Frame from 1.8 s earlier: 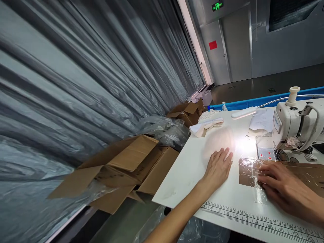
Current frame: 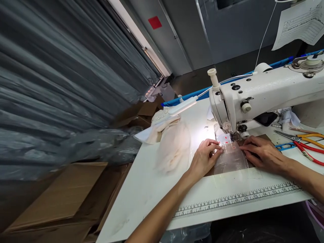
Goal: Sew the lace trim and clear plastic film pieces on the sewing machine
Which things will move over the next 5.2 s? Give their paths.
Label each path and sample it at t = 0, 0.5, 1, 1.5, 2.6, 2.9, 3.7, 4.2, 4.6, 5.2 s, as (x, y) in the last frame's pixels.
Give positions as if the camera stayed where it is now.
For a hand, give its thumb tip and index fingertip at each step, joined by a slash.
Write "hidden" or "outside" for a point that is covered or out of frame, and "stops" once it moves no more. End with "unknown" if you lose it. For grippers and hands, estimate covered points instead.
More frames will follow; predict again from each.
sheer mesh fabric piece: (230, 159) (228, 166) (227, 155) (230, 154) (232, 154) (233, 155) (231, 153) (232, 153) (232, 154) (226, 155)
left hand: (221, 149)/(221, 149) (227, 155)/(225, 153) (208, 137)/(212, 132) (232, 163)/(230, 145) (232, 153)/(233, 155) (232, 157)/(232, 157) (229, 155)/(228, 157) (228, 155)/(231, 156) (228, 155)/(231, 156) (223, 148)/(223, 149)
right hand: (245, 151)/(237, 149) (233, 174)/(226, 170) (234, 146)/(236, 149) (239, 145)/(239, 148) (240, 149)/(231, 147) (240, 152)/(231, 149) (239, 152)/(229, 149) (239, 152)/(230, 148) (243, 152)/(231, 150) (241, 157)/(230, 156)

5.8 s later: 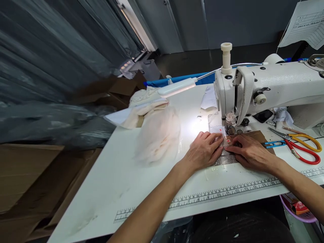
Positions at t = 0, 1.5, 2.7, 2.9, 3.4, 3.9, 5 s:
sheer mesh fabric piece: (223, 146) (219, 141) (227, 147) (226, 148) (225, 147) (222, 143) (213, 123)
left hand: (222, 146)/(224, 140) (224, 141)/(226, 132) (225, 150)/(225, 149) (225, 151)/(224, 150) (225, 154)/(225, 152) (224, 151)/(225, 145) (226, 146)/(223, 135)
right hand: (236, 152)/(225, 150) (235, 145)/(225, 143) (236, 145)/(225, 142) (236, 146)/(225, 142) (236, 147)/(226, 143) (235, 144)/(225, 139) (238, 129)/(238, 136)

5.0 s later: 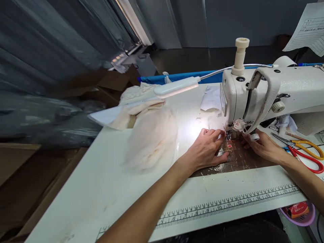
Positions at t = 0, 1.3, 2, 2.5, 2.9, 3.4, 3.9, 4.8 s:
sheer mesh fabric piece: (218, 128) (213, 122) hidden hidden (203, 99) stops
sheer mesh fabric piece: hidden hidden hidden hidden hidden hidden (145, 140) (215, 171)
right hand: (242, 134)/(241, 141) (245, 152)/(236, 145) (245, 154)/(235, 148) (246, 156)/(236, 149) (247, 156)/(237, 150) stops

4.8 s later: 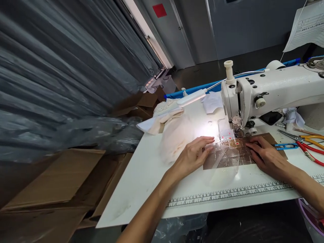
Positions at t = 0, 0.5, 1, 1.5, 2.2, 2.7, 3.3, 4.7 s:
sheer mesh fabric piece: (223, 162) (233, 161) (221, 163) (215, 171) (203, 172) (184, 154) hidden hidden
sheer mesh fabric piece: hidden hidden hidden hidden hidden hidden (176, 139) (245, 166)
stack of pale pink mesh pieces: (178, 140) (178, 140) (178, 140) (178, 140) (180, 138) (169, 126) (177, 137) (177, 137)
left hand: (214, 148)/(218, 143) (231, 150)/(228, 153) (218, 143)/(213, 149) (212, 152)/(208, 157) (180, 152)/(175, 134) (158, 132)/(160, 132) (193, 157)/(193, 145) (246, 155)/(240, 160)
right hand: (251, 150)/(244, 145) (240, 164)/(233, 144) (234, 156)/(227, 157) (225, 160)/(220, 157) (216, 178)/(207, 167) (190, 159)/(195, 155) (223, 163)/(216, 164) (253, 146)/(245, 143)

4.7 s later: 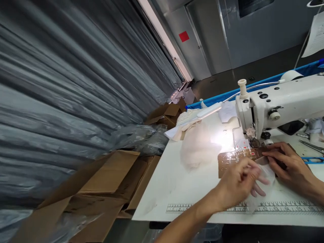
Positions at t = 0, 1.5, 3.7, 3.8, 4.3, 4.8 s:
sheer mesh fabric piece: (261, 179) (250, 164) (238, 152) (238, 152) (238, 156) (239, 155)
left hand: (262, 168)/(256, 172) (234, 154)/(229, 158) (242, 133)/(242, 129) (241, 136)/(242, 134) (241, 140)/(244, 142) (238, 140)/(241, 140)
right hand: (270, 158)/(261, 154) (267, 152)/(262, 147) (251, 153)/(249, 154) (252, 154)/(248, 153) (256, 156)/(247, 153) (257, 156)/(247, 153)

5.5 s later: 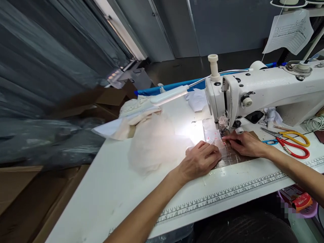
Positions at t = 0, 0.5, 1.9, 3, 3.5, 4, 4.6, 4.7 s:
left hand: (219, 155)/(220, 156) (219, 155)/(222, 155) (221, 159)/(223, 159) (220, 157)/(220, 144) (219, 155)/(219, 145) (219, 153)/(219, 146) (220, 149)/(220, 141) (220, 148)/(219, 140)
right hand: (231, 142)/(221, 140) (228, 146)/(219, 141) (237, 140)/(227, 138) (232, 154)/(222, 156) (232, 153)/(222, 156) (232, 153)/(222, 156) (232, 153)/(222, 154) (231, 151)/(222, 151)

